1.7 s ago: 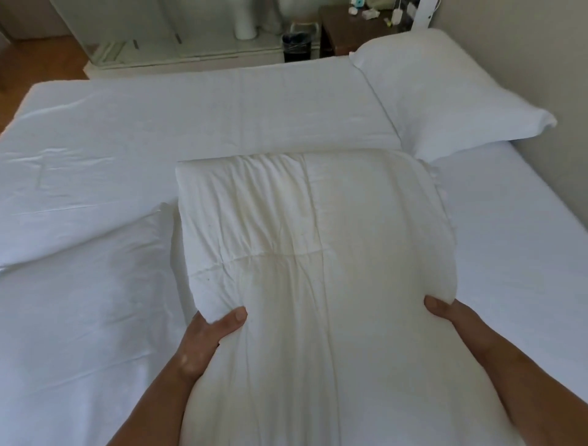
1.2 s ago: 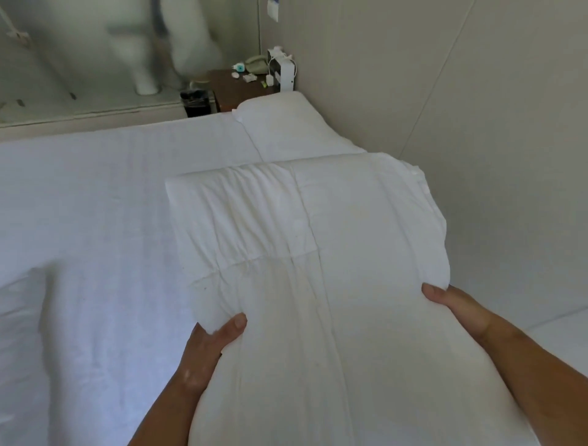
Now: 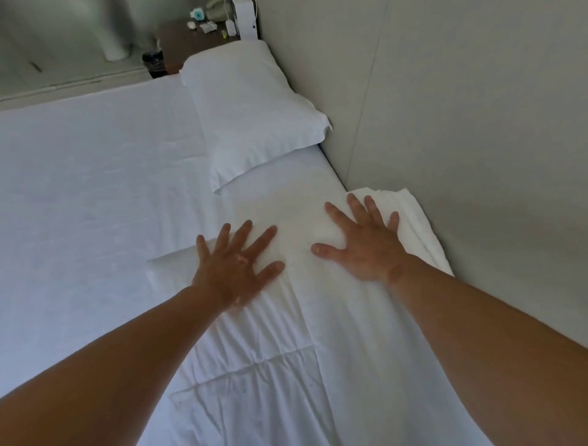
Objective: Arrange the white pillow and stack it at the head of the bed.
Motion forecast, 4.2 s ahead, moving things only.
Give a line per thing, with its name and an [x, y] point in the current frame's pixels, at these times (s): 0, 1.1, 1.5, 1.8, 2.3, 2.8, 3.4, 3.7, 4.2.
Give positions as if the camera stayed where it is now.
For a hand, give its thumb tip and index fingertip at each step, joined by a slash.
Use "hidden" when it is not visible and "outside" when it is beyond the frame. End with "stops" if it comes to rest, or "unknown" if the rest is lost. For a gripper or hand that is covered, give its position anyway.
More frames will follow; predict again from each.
folded white duvet: [317, 345] [298, 279] [274, 241] stops
white pillow: [250, 109] [250, 109] [250, 109] [250, 109] [258, 111] [261, 150] [246, 179] [248, 143] [316, 296]
left hand: [280, 260]/[272, 221] [279, 246]/[272, 228] [245, 185]/[229, 161] [240, 185]/[227, 152] [217, 159]/[222, 144] [212, 193]/[224, 169] [217, 224]/[190, 221] [177, 169]/[141, 125] outside/[154, 349]
right hand: [314, 243]/[328, 201] [314, 225]/[328, 212] [282, 238]/[304, 229] [284, 240]/[303, 230] [285, 237]/[302, 229] [280, 230]/[299, 221] [299, 197]/[311, 204] [286, 108]/[304, 120] [424, 375]/[442, 420]

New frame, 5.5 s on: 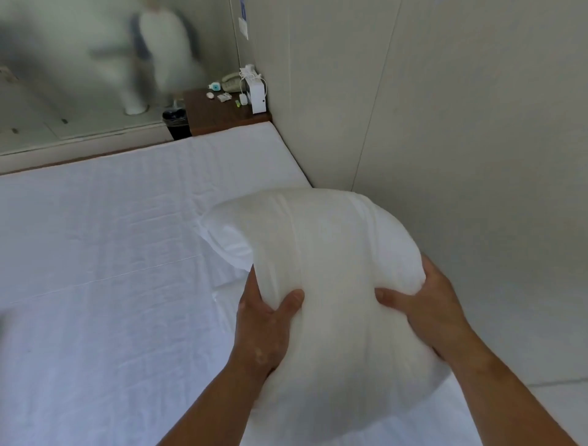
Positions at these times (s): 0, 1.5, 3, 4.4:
white pillow: [335, 308] [364, 382] [286, 442] [286, 442]
left hand: [301, 289]/[275, 258] [317, 373]/[271, 338] outside outside
right hand: [372, 295]/[397, 251] [436, 390]/[447, 372] outside outside

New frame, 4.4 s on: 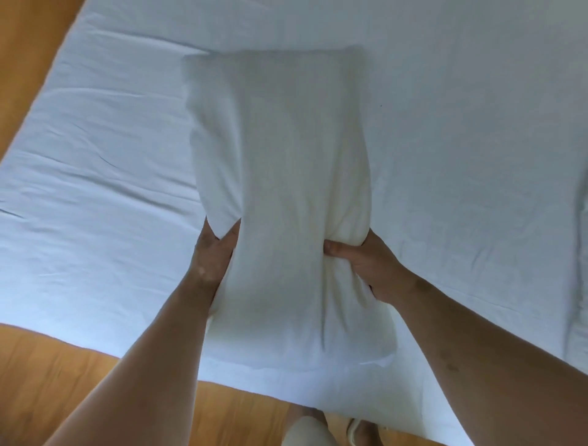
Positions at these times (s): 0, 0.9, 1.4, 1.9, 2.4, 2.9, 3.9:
white pillow: [285, 211] hidden hidden outside outside outside outside

